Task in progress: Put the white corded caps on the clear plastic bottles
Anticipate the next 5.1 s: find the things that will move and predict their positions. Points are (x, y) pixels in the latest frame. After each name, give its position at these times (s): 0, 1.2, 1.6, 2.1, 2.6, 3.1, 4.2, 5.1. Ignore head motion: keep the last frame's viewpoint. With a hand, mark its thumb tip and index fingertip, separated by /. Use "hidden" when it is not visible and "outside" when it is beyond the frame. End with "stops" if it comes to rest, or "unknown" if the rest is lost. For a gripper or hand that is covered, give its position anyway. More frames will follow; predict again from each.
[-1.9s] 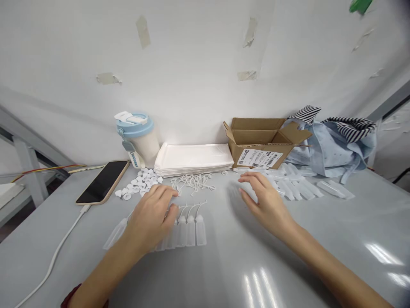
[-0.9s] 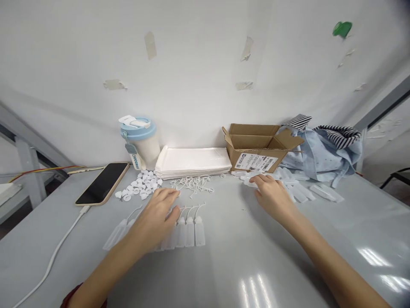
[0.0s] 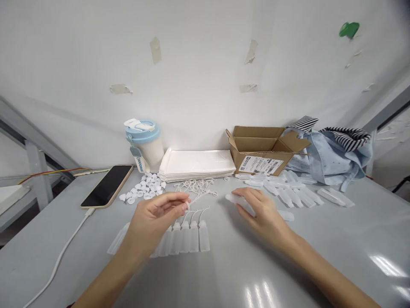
clear plastic bottle: (238, 200) (222, 225) (224, 222) (223, 226) (221, 231) (222, 231) (212, 239) (212, 237)
clear plastic bottle: (284, 216) (280, 202) (280, 202) (280, 202) (280, 202) (280, 202) (280, 202) hidden
white corded cap: (188, 206) (212, 220) (216, 217) (217, 217) (218, 218) (220, 217) hidden (210, 222)
left hand: (188, 204)/(187, 198) (203, 230)/(217, 224) (205, 236)/(219, 231) (206, 238)/(223, 233) (219, 236)/(223, 220) (218, 237)/(224, 221) (208, 246)/(218, 228) (179, 200)/(182, 198)
right hand: (240, 203)/(231, 196) (223, 231)/(215, 216) (226, 227)/(217, 214) (224, 231)/(218, 216) (220, 233)/(223, 223) (217, 236)/(231, 230) (239, 198)/(246, 215) (248, 186)/(252, 198)

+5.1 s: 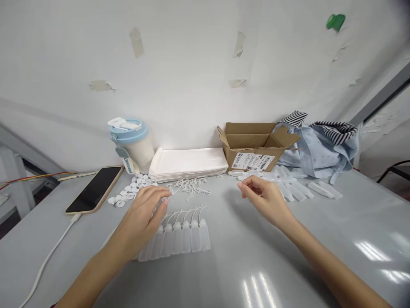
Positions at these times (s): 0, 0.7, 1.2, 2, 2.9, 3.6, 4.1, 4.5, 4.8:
clear plastic bottle: hidden hidden hidden hidden (236, 206) (208, 238) (208, 237) (210, 237) (211, 239)
white corded cap: hidden hidden hidden (173, 177) (184, 211) (204, 225) (208, 226) (210, 221) (211, 219)
left hand: (168, 201)/(173, 199) (163, 199)/(168, 198) (159, 191)/(162, 179) (166, 204)/(174, 178) (180, 214)/(184, 219) (194, 236)/(207, 228) (196, 245)/(213, 233) (193, 240)/(208, 229) (208, 244)/(213, 224)
right hand: (239, 184)/(244, 195) (250, 185)/(250, 189) (257, 188)/(249, 186) (253, 188)/(245, 189) (237, 212)/(232, 206) (208, 249)/(201, 235) (212, 240)/(199, 228) (211, 235)/(199, 222) (208, 237)/(198, 224)

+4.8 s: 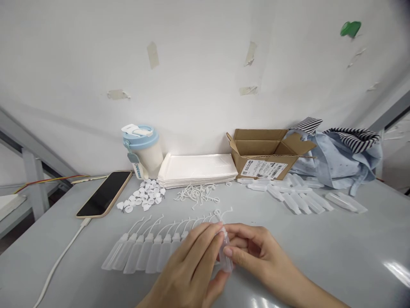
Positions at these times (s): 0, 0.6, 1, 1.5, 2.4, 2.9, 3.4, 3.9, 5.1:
clear plastic bottle: (257, 187) (257, 187) (257, 187) (257, 187) (257, 187) (257, 187) (257, 187) (256, 187) (222, 239)
white corded cap: (217, 212) hidden hidden hidden hidden hidden (217, 237) (212, 234) (210, 229)
left hand: (221, 259)/(226, 236) (219, 253)/(223, 232) (217, 256)/(227, 240) (220, 255)/(225, 237) (210, 244)/(223, 238) (209, 245)/(225, 239) (211, 250)/(224, 250) (200, 246)/(219, 235) (202, 241)/(212, 231)
right hand: (222, 251)/(210, 235) (231, 233)/(220, 236) (247, 208)/(236, 208) (243, 214)/(232, 213) (235, 237)/(223, 239) (234, 238)/(220, 235) (234, 239)/(228, 238) (261, 195)/(254, 185) (230, 249)/(216, 233)

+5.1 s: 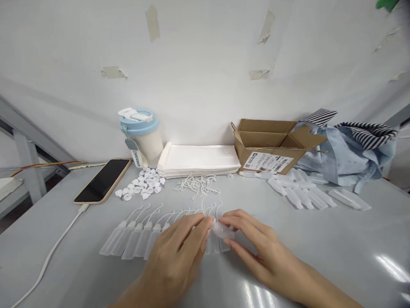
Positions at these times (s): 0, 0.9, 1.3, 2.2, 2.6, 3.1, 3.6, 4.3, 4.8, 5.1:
clear plastic bottle: (224, 231) (222, 236) (222, 239) (237, 221) (238, 229) (232, 236) stops
white corded cap: (212, 221) (216, 222) (220, 222) (231, 204) (231, 211) hidden hidden (229, 222) stops
white corded cap: hidden hidden hidden hidden hidden hidden hidden hidden (214, 189) (220, 177)
left hand: (203, 232)/(213, 222) (208, 239)/(215, 224) (209, 246)/(219, 232) (236, 227)/(240, 214) (234, 234)/(238, 219) (230, 241)/(237, 230) (226, 249)/(234, 233) (195, 188)/(194, 197) (208, 197)/(215, 205) (216, 186)/(225, 187)
right hand: (230, 241)/(216, 224) (228, 244)/(215, 219) (228, 243)/(215, 219) (239, 221)/(232, 210) (245, 200)/(240, 205) (258, 185)/(253, 190) (261, 176)/(256, 175) (254, 180)/(245, 175) (258, 183)/(244, 176) (253, 186)/(243, 177)

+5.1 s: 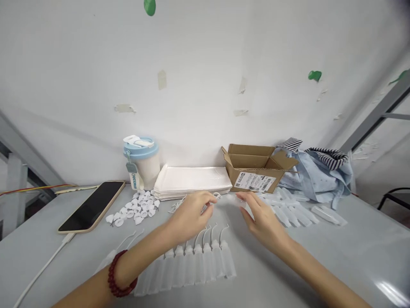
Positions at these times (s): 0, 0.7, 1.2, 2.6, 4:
clear plastic bottle: (240, 201) (231, 212) (232, 216) (231, 220) (236, 225)
white corded cap: (215, 197) (218, 206) (224, 208) (225, 213) (232, 210)
left hand: (211, 206)/(219, 207) (218, 201)/(220, 203) (225, 204)/(224, 207) (224, 211)/(216, 228) (232, 230)/(236, 210)
right hand: (244, 205)/(235, 197) (238, 220)/(229, 206) (236, 222)/(229, 209) (241, 227)/(226, 206) (237, 220)/(223, 215)

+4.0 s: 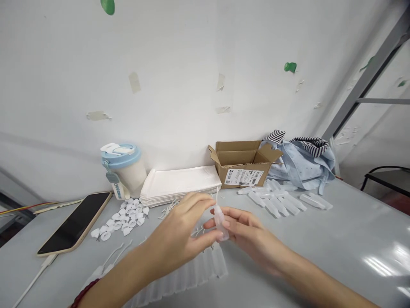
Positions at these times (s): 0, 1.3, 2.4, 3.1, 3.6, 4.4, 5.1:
clear plastic bottle: (221, 225) (225, 233) (230, 254) stops
clear plastic bottle: (246, 191) (246, 191) (246, 191) (246, 191) (244, 192) (241, 194) (233, 195)
white corded cap: (217, 210) (224, 212) hidden hidden hidden (223, 239) (223, 239)
left hand: (218, 230)/(221, 210) (218, 237)/(229, 218) (227, 268)/(234, 243) (227, 268)/(228, 252) (226, 269)/(231, 247) (188, 212)/(196, 208) (186, 208)/(197, 203)
right hand: (221, 219)/(208, 216) (223, 221)/(222, 215) (220, 213)/(226, 232) (222, 209)/(215, 203) (239, 188)/(239, 183) (248, 198)/(237, 194) (239, 200)/(228, 193)

